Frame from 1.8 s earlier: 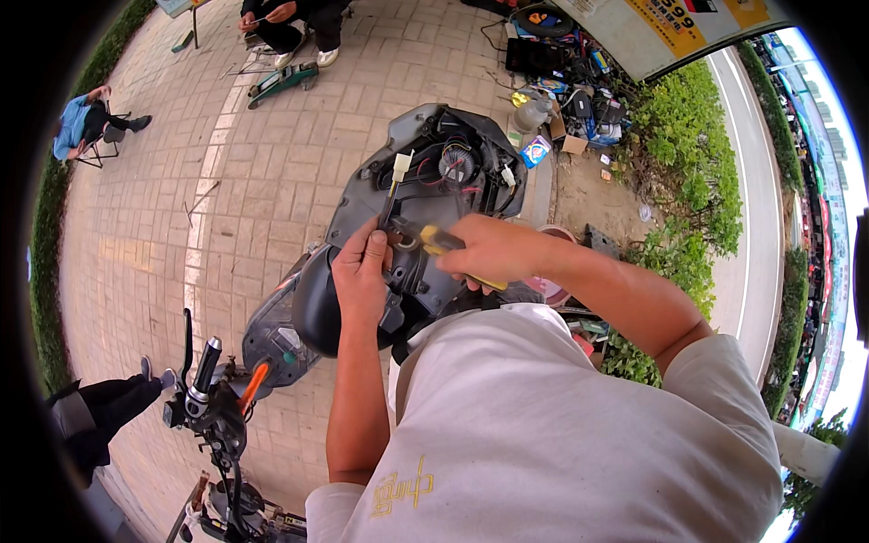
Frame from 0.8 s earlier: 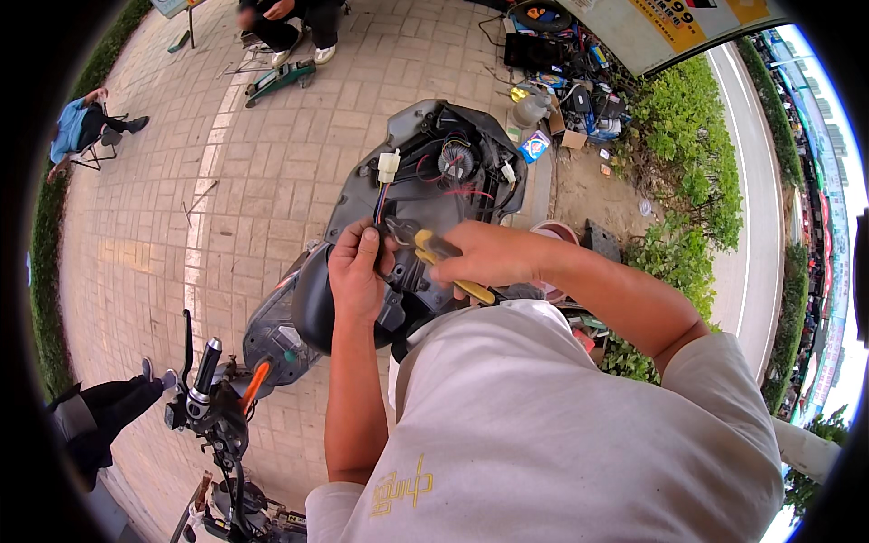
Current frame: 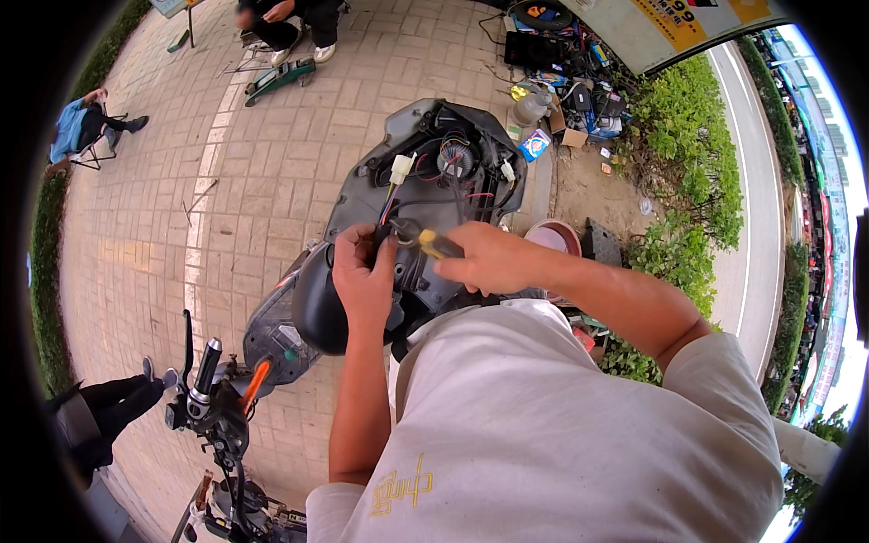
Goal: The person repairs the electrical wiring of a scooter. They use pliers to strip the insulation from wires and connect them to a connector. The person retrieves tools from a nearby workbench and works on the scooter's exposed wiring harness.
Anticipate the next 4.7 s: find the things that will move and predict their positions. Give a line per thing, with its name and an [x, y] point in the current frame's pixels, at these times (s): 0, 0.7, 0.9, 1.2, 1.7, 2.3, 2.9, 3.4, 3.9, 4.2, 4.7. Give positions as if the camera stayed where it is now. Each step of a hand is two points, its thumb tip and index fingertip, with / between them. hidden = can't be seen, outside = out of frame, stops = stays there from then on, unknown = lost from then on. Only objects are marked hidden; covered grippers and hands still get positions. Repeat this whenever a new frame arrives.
yellow and black pliers: [432, 243] [430, 244] [433, 243] [433, 239] [430, 243] [435, 246] [471, 263] [477, 266] [477, 270] [478, 268] [526, 243]
wire harness with white connector: [390, 201] [387, 198] [392, 199] [394, 199] [378, 205] [380, 210] [426, 259] [443, 283] [443, 284] [441, 283] [462, 265]
left hand: [385, 235]/[375, 227] [383, 229]/[382, 222] [385, 231]/[383, 223] [385, 233]/[382, 224] [374, 234]/[376, 225] [378, 239]/[384, 235] [411, 263]/[413, 251] [419, 281]/[424, 267] [423, 278]/[425, 263] [422, 277]/[423, 263] [437, 263]/[443, 250]
right hand: [438, 268]/[460, 271] [439, 275]/[448, 277] [447, 274]/[439, 265] [445, 264]/[465, 271] [440, 273]/[458, 273] [450, 274]/[462, 273] [480, 283]/[473, 263] [491, 282]/[479, 263] [494, 287]/[483, 274] [495, 287]/[485, 270] [515, 250]/[524, 244]

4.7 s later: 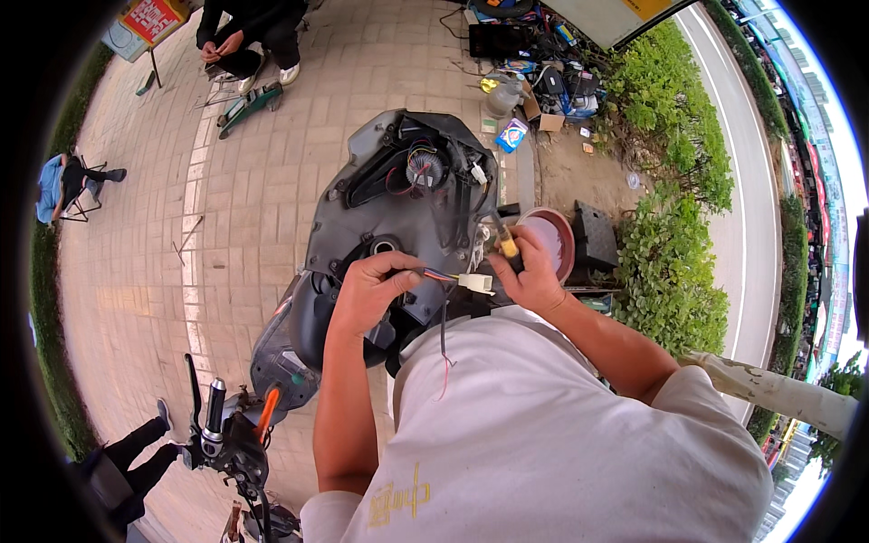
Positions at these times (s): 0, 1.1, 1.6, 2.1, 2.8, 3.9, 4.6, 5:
yellow and black pliers: [506, 244] [434, 171] [371, 179] [354, 196] [346, 177] [425, 225] [413, 240] [407, 228]
wire harness with white connector: [443, 277] [336, 214] [347, 230] [351, 246] [363, 237] [357, 216] [358, 226] [350, 226]
left hand: [418, 279]/[422, 265] [352, 234]/[356, 224] [358, 248]/[354, 249] [361, 273]/[365, 265] [360, 261]/[359, 257] [360, 241]/[373, 238] [361, 254]/[366, 250] [375, 251]/[381, 254]
right hand: [496, 253]/[505, 245] [436, 192]/[430, 194] [380, 199]/[353, 187] [364, 230]/[351, 206] [361, 215]/[352, 199] [461, 249]/[432, 228] [454, 256]/[420, 256] [440, 244]/[423, 229]

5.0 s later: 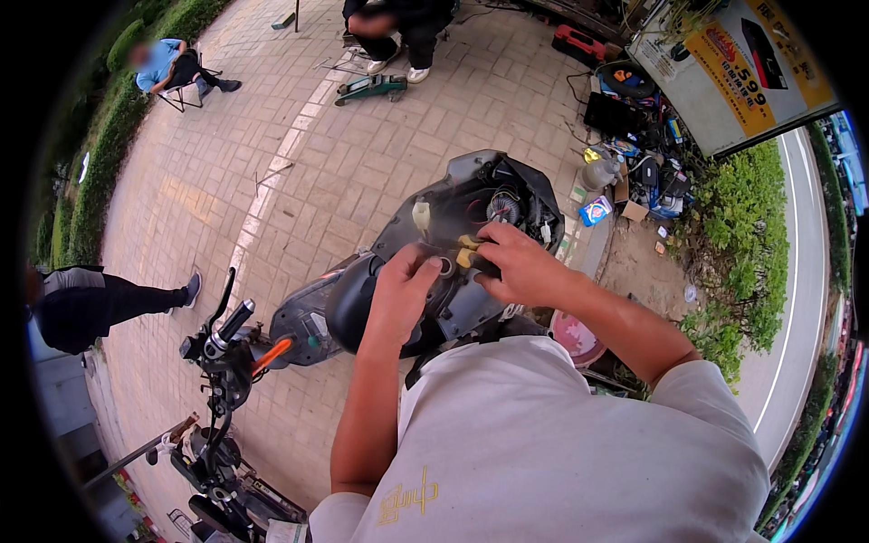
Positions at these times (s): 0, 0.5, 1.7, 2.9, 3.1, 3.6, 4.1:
yellow and black pliers: [468, 252] [473, 258] [472, 264] [470, 269] [467, 271] [474, 265] [472, 262]
wire harness with white connector: [424, 231] [428, 239] [437, 246] [436, 246] [435, 245] stops
left hand: [435, 259]/[439, 264] [435, 256]/[441, 269] [459, 258]/[444, 263] [457, 263]/[448, 263] [454, 263]/[447, 260] [431, 259]/[429, 257] [430, 260]/[427, 256]
right hand: [490, 277]/[481, 259] [497, 284]/[483, 265] [482, 285]/[481, 268] [474, 292]/[473, 274] [472, 297]/[470, 278] [475, 297]/[471, 295] [484, 287]/[477, 266]

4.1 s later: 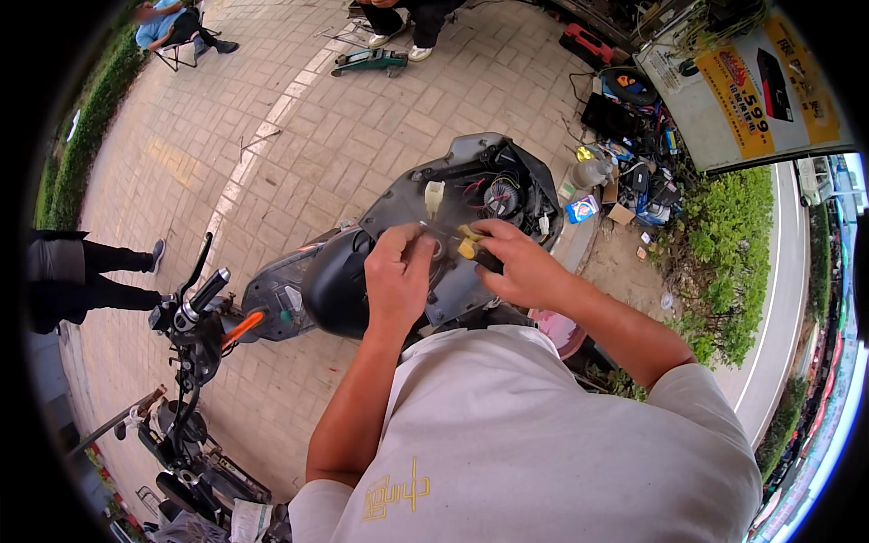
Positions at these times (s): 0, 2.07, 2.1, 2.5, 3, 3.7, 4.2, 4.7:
wire harness with white connector: [432, 217] [429, 219] [428, 219] [427, 224] [426, 224] [419, 227] [425, 230] [425, 236]
left hand: [428, 239]/[424, 235] [450, 250]/[425, 259] [450, 250]/[426, 258] [451, 249]/[434, 259] [450, 246]/[422, 263] [428, 251]/[431, 251] [432, 258]/[433, 262] [446, 256]/[422, 267]
right hand: [480, 273]/[474, 250] [469, 284]/[470, 269] [470, 282]/[470, 265] [468, 283]/[470, 264] [460, 290]/[466, 276] [494, 281]/[499, 258] [492, 276]/[495, 257] [474, 292]/[480, 272]

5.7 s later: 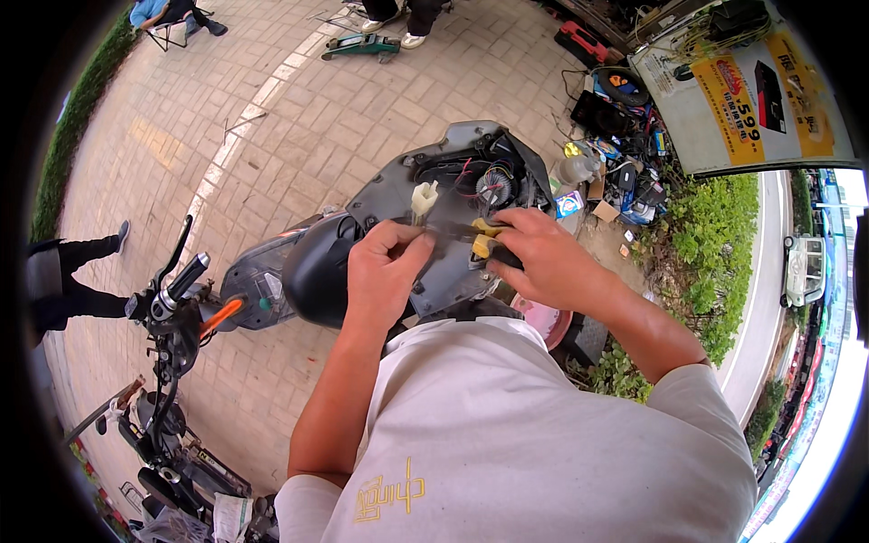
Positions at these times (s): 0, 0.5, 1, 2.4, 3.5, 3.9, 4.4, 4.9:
yellow and black pliers: [485, 239] [482, 238] [480, 242] [479, 256] [473, 237] [503, 178] [486, 141] [490, 137]
wire harness with white connector: [418, 217] [422, 214] [428, 223] [425, 221] [419, 198] [431, 175] [441, 168] [450, 172]
left hand: [428, 240]/[425, 242] [436, 242]/[435, 239] [446, 242]/[421, 251] [446, 242]/[422, 250] [423, 216]/[421, 219] [436, 197]/[428, 183] [440, 192]/[420, 175] [453, 197]/[440, 168]
right hand: [495, 268]/[497, 244] [495, 264]/[498, 242] [493, 266]/[496, 246] [474, 287]/[485, 269] [473, 268]/[487, 257] [487, 177]/[484, 185] [479, 161]/[480, 152] [481, 156]/[476, 147]

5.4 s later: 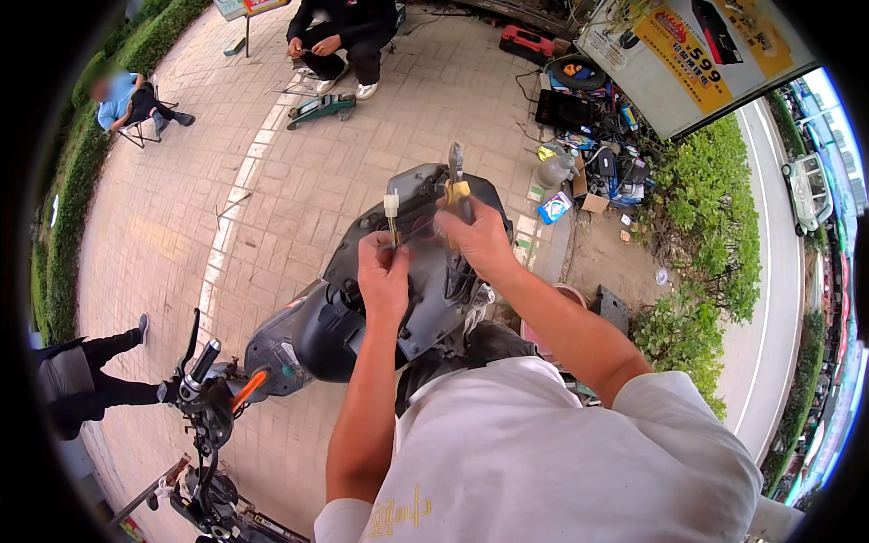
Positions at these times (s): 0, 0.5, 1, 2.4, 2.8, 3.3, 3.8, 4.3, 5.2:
yellow and black pliers: [459, 193] [454, 188] [413, 179] [432, 254] [432, 259] [433, 258] [439, 256] [439, 256] [441, 247]
wire harness with white connector: [394, 227] [397, 223] [374, 236] [374, 244] [374, 246] [376, 248] [375, 250] [378, 246] [381, 242]
left hand: [403, 249]/[394, 240] [400, 249]/[400, 236] [386, 261]/[380, 250] [388, 266]/[386, 261] [389, 270]/[387, 263] [390, 269]/[388, 264] [391, 269]/[389, 265] [395, 266]/[392, 261] [392, 266]/[390, 259]
right hand: [440, 213]/[442, 209] [433, 210]/[436, 202] [399, 202]/[398, 198] [454, 274]/[436, 254] [455, 278]/[432, 259] [456, 277]/[433, 257] [461, 274]/[434, 255] [456, 277]/[442, 257] [459, 269]/[446, 250]

